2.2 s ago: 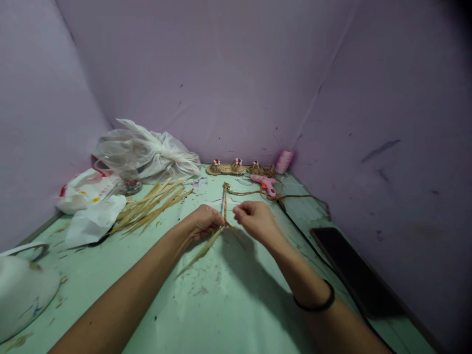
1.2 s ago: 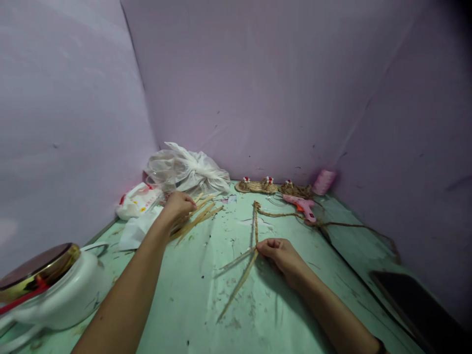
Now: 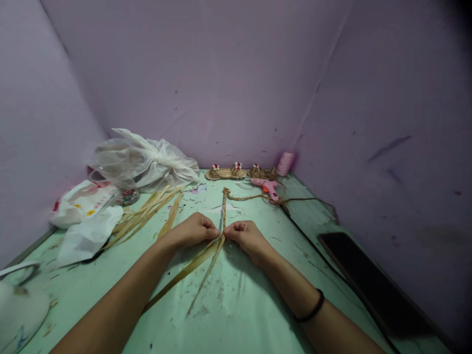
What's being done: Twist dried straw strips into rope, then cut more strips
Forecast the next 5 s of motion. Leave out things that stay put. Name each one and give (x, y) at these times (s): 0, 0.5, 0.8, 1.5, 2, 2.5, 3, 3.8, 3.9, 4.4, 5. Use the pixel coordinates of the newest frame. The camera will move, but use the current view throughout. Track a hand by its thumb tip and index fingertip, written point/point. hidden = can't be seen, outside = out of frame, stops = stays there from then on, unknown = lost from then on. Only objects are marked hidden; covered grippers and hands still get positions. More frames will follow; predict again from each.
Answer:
long dried straw strip: (184, 272) (209, 272) (206, 259) (204, 271) (193, 276) (220, 272) (254, 282) (255, 294) (260, 292) (254, 302) (264, 308)
left hand: (221, 234)/(212, 242) (219, 241)/(219, 244) (217, 238)/(218, 240) (226, 239)/(219, 245) (224, 237)/(221, 239) (228, 236)/(226, 240) (238, 235)/(231, 239) (233, 234)/(226, 237) (232, 234)/(227, 237) (227, 237)/(224, 239) (225, 236)/(222, 237)
right hand: (226, 235)/(226, 238) (231, 234)/(233, 237) (230, 234)/(232, 237) (230, 234)/(231, 238) (230, 235)/(230, 238) (229, 234)/(231, 236) (226, 231)/(231, 236) (232, 234)/(232, 234) (232, 236)/(233, 234) (235, 239)/(235, 240) (229, 248)/(223, 250)

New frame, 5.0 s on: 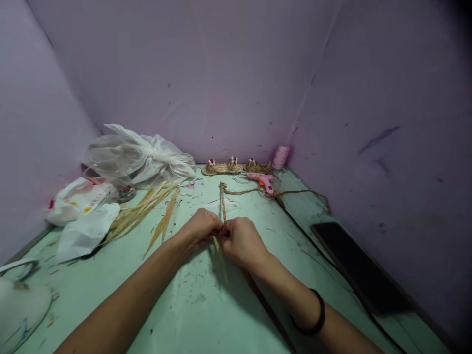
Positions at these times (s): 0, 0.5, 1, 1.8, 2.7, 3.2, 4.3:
long dried straw strip: (258, 293) (255, 291) (259, 293) (254, 283) (262, 292) (262, 284) (222, 282)
left hand: (221, 229)/(217, 230) (224, 229)/(218, 230) (224, 230)/(221, 231) (220, 231)/(220, 232) (227, 247)/(225, 250) (220, 233)/(222, 236) (220, 231)/(211, 232)
right hand: (225, 240)/(219, 242) (231, 240)/(232, 239) (236, 266)/(239, 263) (219, 228)/(214, 233) (224, 232)/(222, 231) (222, 233)/(221, 235) (224, 246)/(221, 254)

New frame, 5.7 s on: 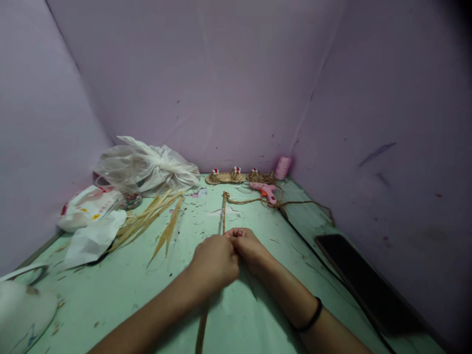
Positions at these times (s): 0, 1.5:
long dried straw strip: (203, 325) (201, 300)
left hand: (231, 255)/(231, 259) (226, 246)/(222, 248)
right hand: (224, 241)/(225, 241) (228, 243)/(232, 249)

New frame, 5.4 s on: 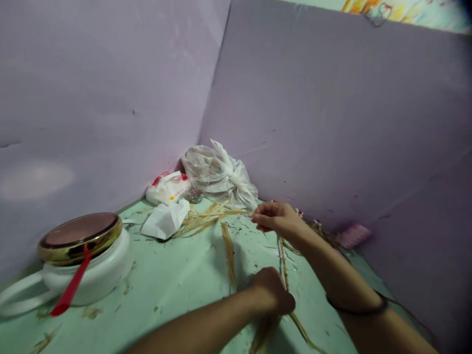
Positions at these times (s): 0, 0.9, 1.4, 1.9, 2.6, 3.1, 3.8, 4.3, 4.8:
braided straw rope: (284, 264) (298, 269) stops
long dried straw strip: (260, 334) (261, 345) (265, 346) (267, 339) outside outside outside outside outside
tapered dried straw strip: (235, 212) (306, 323) (311, 329) hidden hidden hidden outside outside outside
left hand: (286, 308)/(292, 308) (295, 305)/(294, 309) (300, 305)/(298, 309) (301, 305)/(297, 309) (293, 311)/(287, 319) (303, 298)/(303, 304) (300, 306)/(302, 312) (298, 305)/(297, 305) (299, 305)/(295, 307)
right hand: (255, 221)/(258, 223) (306, 310)/(301, 313) (298, 300)/(298, 312) (298, 301)/(295, 309) (299, 307)/(298, 311) (302, 304)/(305, 311) (312, 313)/(303, 312) (303, 309)/(305, 306) (300, 308)/(303, 305)

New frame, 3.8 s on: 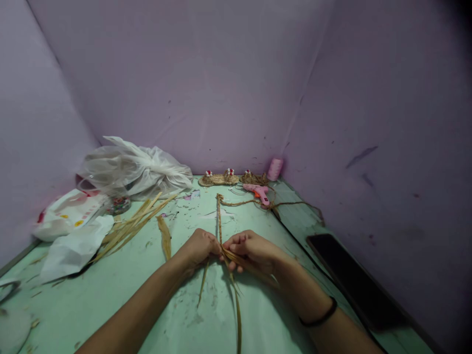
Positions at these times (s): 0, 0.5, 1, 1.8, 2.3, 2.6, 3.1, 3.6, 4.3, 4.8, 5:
long dried straw strip: (237, 310) (237, 301) (253, 297) (247, 313) (240, 326) (249, 323) (248, 317) (255, 331) (206, 302) (213, 318) (214, 319)
tapered dried straw strip: (251, 267) (220, 299) (225, 298) (208, 304) (200, 305) (194, 306) (189, 314) (191, 299) (189, 303) (188, 307) (192, 310)
right hand: (229, 252)/(224, 255) (224, 253)/(226, 250) (224, 253)/(226, 249) (222, 251)/(222, 253) (223, 250)/(223, 249) (220, 249)/(222, 248) (224, 254)/(221, 254) (224, 267)/(219, 272) (224, 256)/(228, 258) stops

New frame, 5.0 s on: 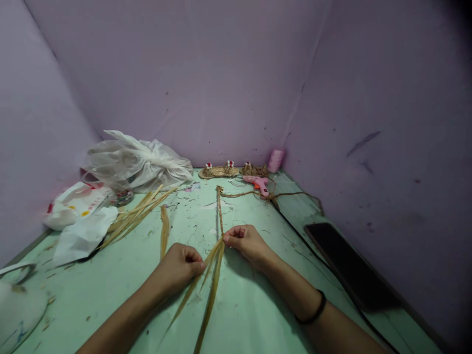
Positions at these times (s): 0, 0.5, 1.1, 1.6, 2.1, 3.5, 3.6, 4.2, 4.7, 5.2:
braided straw rope: (221, 214) (220, 215) (221, 213) (221, 212) (221, 213) (220, 216) (220, 215) (219, 216) (218, 219) (208, 219)
long dried straw strip: (212, 297) (213, 299) (213, 297) (207, 297) (204, 296) (190, 299) (190, 298) (187, 300) (190, 303) (186, 299)
tapered dried straw strip: (191, 289) (192, 293) (189, 292) (223, 294) (241, 293) (256, 290) (258, 292) (256, 292) (256, 274) (242, 278)
left hand: (207, 266)/(202, 271) (203, 271)/(200, 278) (222, 241)/(219, 245) (220, 246)/(216, 251) (222, 241)/(223, 244) (224, 245)/(220, 248) (224, 246)/(219, 249) (218, 247)/(218, 250) (219, 252)/(219, 254) (212, 249)/(210, 249)
right hand: (222, 240)/(225, 242) (221, 241)/(223, 243) (223, 238)/(225, 241) (223, 241)/(224, 242) (225, 241)/(226, 241) (227, 235)/(226, 243) (222, 243)/(222, 251) (223, 247)/(224, 251) (240, 213)/(239, 214) (211, 221)/(215, 223)

